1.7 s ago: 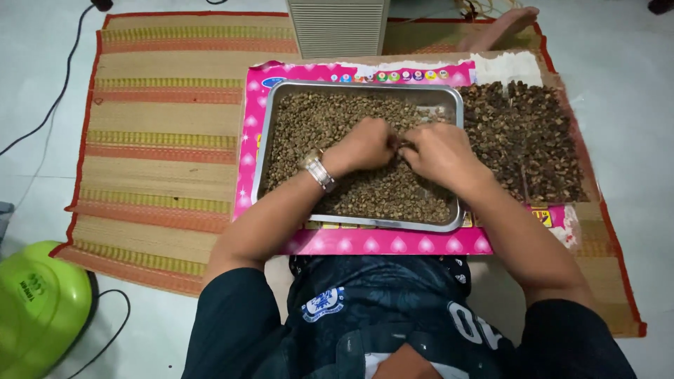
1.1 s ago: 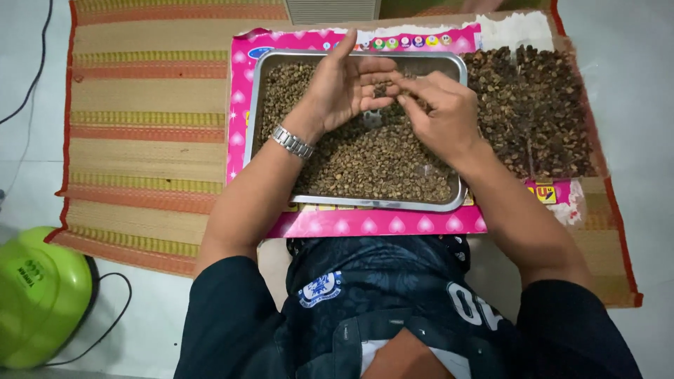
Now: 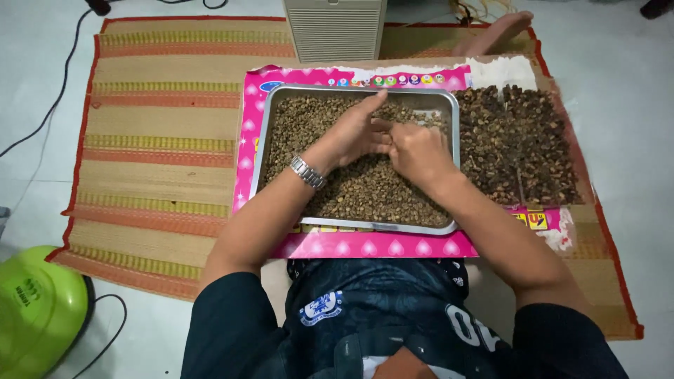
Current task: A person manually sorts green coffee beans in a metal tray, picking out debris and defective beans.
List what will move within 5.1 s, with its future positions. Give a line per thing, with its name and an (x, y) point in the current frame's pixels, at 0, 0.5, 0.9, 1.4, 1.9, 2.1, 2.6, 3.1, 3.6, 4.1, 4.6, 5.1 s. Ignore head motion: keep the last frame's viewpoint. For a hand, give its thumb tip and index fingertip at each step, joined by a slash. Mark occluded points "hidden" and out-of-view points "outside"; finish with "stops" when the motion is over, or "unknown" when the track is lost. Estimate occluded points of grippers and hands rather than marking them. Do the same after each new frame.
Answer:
left hand: (386, 82)/(385, 92) (388, 107)/(387, 102) (388, 158)/(391, 144) (395, 155)/(394, 154) (362, 68)/(398, 96) (361, 69)/(400, 99) (344, 149)/(351, 148) (327, 168)/(331, 159) (339, 170)/(341, 174) (389, 178)/(384, 174) (351, 144)/(361, 147) (368, 133)/(372, 132)
right hand: (394, 144)/(399, 139) (416, 152)/(416, 151) (508, 139)/(519, 131) (426, 139)/(428, 134) (415, 126)/(409, 110) (402, 124)/(395, 109) (380, 170)/(371, 161) (408, 149)/(395, 152) (444, 149)/(439, 143) (406, 191)/(415, 186) (423, 154)/(415, 149) (398, 143)/(391, 138)

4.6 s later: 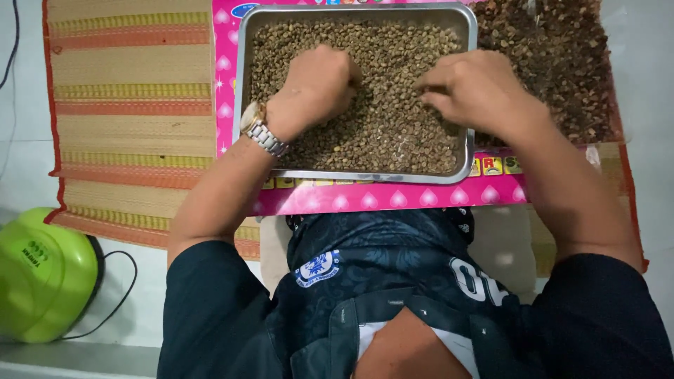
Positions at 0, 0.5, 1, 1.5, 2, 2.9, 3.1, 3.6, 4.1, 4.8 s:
left hand: (343, 84)/(354, 87) (363, 69)/(368, 68) (367, 57)/(360, 59) (397, 42)/(397, 44) (398, 28)/(397, 30) (347, 68)/(356, 66) (345, 69)/(352, 67) (349, 63)/(349, 71) (366, 57)/(361, 65) (408, 64)/(410, 57)
right hand: (428, 92)/(419, 86) (398, 80)/(390, 74) (396, 76)/(401, 71) (407, 52)/(401, 49) outside/(452, 23) (423, 64)/(416, 54) (403, 76)/(400, 74) (410, 69)/(408, 66) (453, 38)/(451, 32) (429, 39)/(404, 48)

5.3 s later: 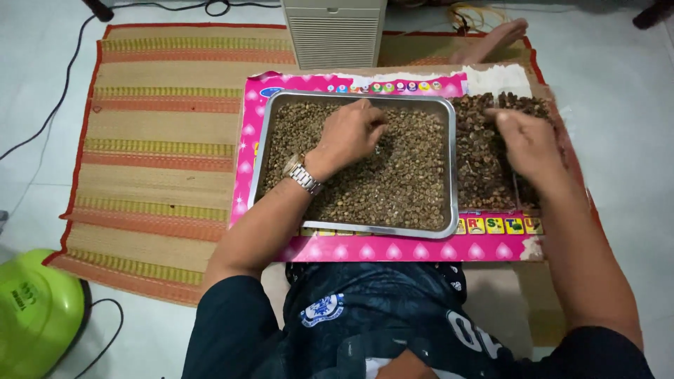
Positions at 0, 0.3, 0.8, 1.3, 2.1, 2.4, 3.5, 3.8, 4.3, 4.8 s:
left hand: (381, 127)/(380, 123) (372, 164)/(373, 157) (350, 147)/(354, 142) (343, 138)/(346, 135) (329, 133)/(331, 129) (330, 132)/(334, 128) (391, 134)/(399, 138) (399, 142)/(404, 143) (399, 109)/(396, 114) (362, 119)/(361, 115)
right hand: (503, 120)/(490, 113) (442, 125)/(437, 106) (406, 142)/(403, 138) (412, 107)/(408, 106) (413, 113)/(394, 107) (401, 143)/(391, 135) (432, 112)/(433, 121) (449, 103)/(442, 106) (436, 105)/(414, 116) (515, 87)/(484, 96)

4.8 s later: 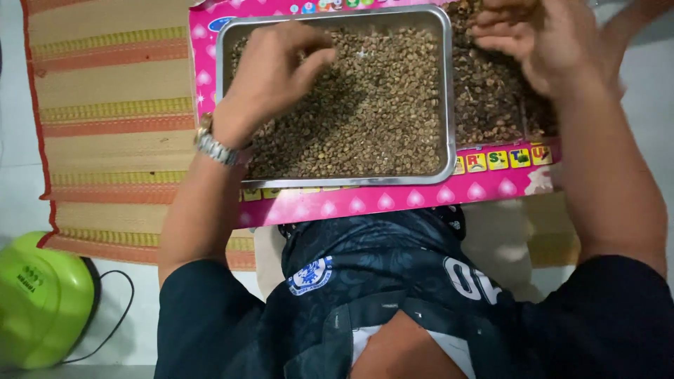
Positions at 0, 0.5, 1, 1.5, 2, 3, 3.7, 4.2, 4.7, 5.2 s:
left hand: (332, 54)/(332, 48) (336, 109)/(340, 109) (364, 148)/(354, 138) (374, 64)/(369, 69) (372, 69)/(371, 63) (387, 75)/(392, 80) (325, 84)/(326, 69) (310, 91)/(308, 84) stops
right hand: outside (432, 86)/(422, 64) (408, 126)/(406, 119) (425, 88)/(425, 84) (421, 81)/(418, 68) (402, 71)/(396, 66) (463, 45)/(457, 31) (391, 80)/(386, 80) (393, 78)/(382, 74) (382, 111)/(383, 105)

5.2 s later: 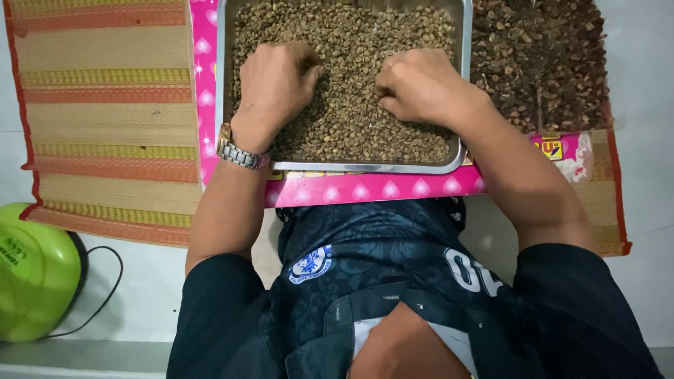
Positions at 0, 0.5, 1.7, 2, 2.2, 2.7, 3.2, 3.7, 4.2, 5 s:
left hand: (312, 72)/(311, 63) (310, 72)/(311, 63) (351, 97)/(343, 96) (345, 94)/(341, 92) (346, 93)/(342, 90) (344, 92)/(343, 89) (344, 83)/(348, 74) (334, 72)/(339, 58) (334, 72)/(338, 65) (342, 80)/(344, 72)
right hand: (390, 98)/(390, 91) (478, 27)/(473, 14) (379, 113)/(385, 106) (389, 79)/(391, 80) (429, 28)/(424, 36) (453, 5)/(397, 28) (416, 73)/(401, 13) (510, 44)/outside (427, 71)/(421, 62) (397, 83)/(400, 74)

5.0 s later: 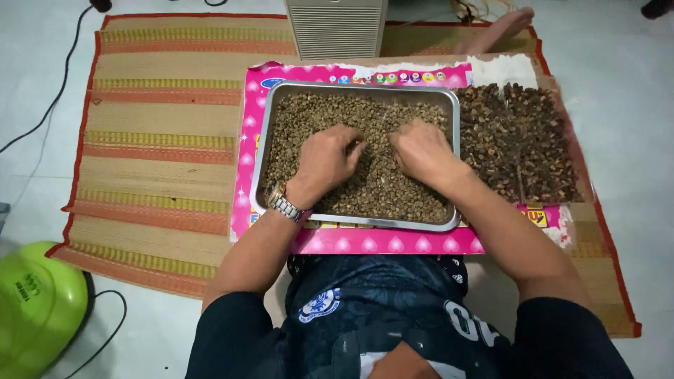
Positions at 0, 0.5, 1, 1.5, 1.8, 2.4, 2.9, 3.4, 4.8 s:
left hand: (356, 145)/(358, 140) (362, 151)/(361, 147) (362, 159)/(360, 157) (366, 167)/(359, 158) (363, 178)/(359, 168) (367, 179)/(358, 168) (360, 159)/(354, 157) (366, 150)/(365, 150) (364, 156)/(362, 154)
right hand: (400, 152)/(403, 145) (507, 109)/(514, 110) (391, 167)/(394, 160) (401, 158)/(404, 151) (393, 160)/(394, 161) (387, 170)/(391, 167) (390, 176)/(393, 169) (391, 170)/(393, 161) (398, 163)/(402, 164)

